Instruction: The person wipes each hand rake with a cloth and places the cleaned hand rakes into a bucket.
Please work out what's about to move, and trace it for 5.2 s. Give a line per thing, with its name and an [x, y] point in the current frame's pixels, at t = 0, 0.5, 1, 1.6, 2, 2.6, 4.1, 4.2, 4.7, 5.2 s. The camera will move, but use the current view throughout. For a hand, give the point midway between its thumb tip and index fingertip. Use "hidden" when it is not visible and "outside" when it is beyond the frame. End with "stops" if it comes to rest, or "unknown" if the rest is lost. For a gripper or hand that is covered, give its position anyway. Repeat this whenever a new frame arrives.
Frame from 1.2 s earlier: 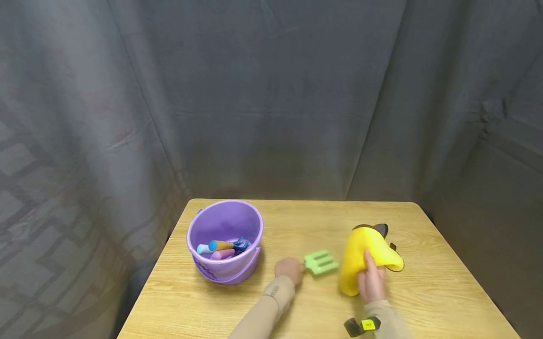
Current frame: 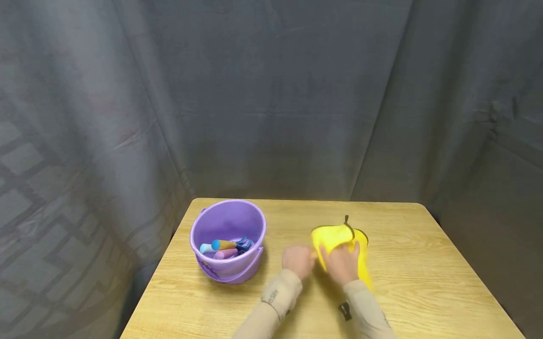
yellow and gray cloth: [341, 244] [351, 248] [353, 262] [360, 272] [368, 257] [345, 237] [347, 256] [348, 256] [359, 262] [367, 240]
left hand: [314, 262] [310, 266] [308, 268] [306, 263] [300, 264] [306, 269] [308, 266] [308, 266] [304, 271] [304, 274]
right hand: [331, 258] [347, 253] [357, 252] [368, 258] [378, 246] [334, 251] [351, 247] [353, 247] [369, 250] [375, 242]

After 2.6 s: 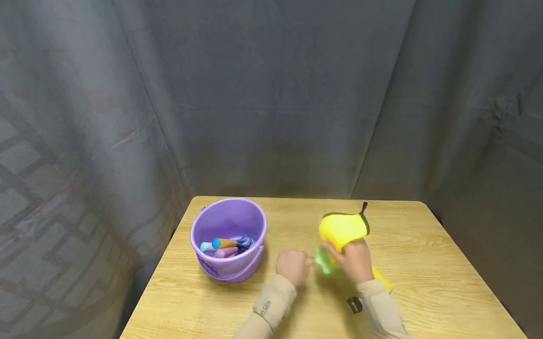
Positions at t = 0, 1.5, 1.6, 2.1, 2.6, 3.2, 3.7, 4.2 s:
yellow and gray cloth: [346, 235] [348, 255] [349, 255] [360, 261] [368, 239] [341, 246] [346, 250] [347, 248]
right hand: [335, 250] [352, 246] [354, 246] [370, 249] [377, 241] [333, 252] [332, 254] [345, 251]

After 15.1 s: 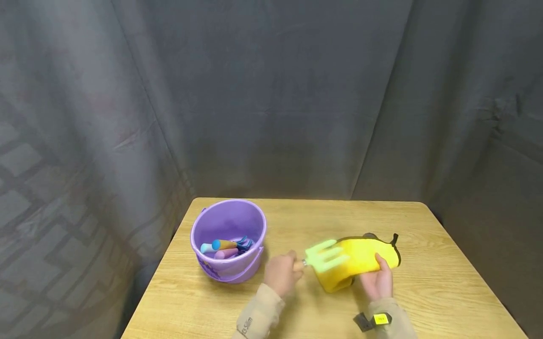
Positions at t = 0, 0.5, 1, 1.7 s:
light green hand fork with wooden handle: [316, 259] [296, 240] [275, 233] [236, 226]
left hand: [302, 271] [278, 254] [261, 248] [229, 253]

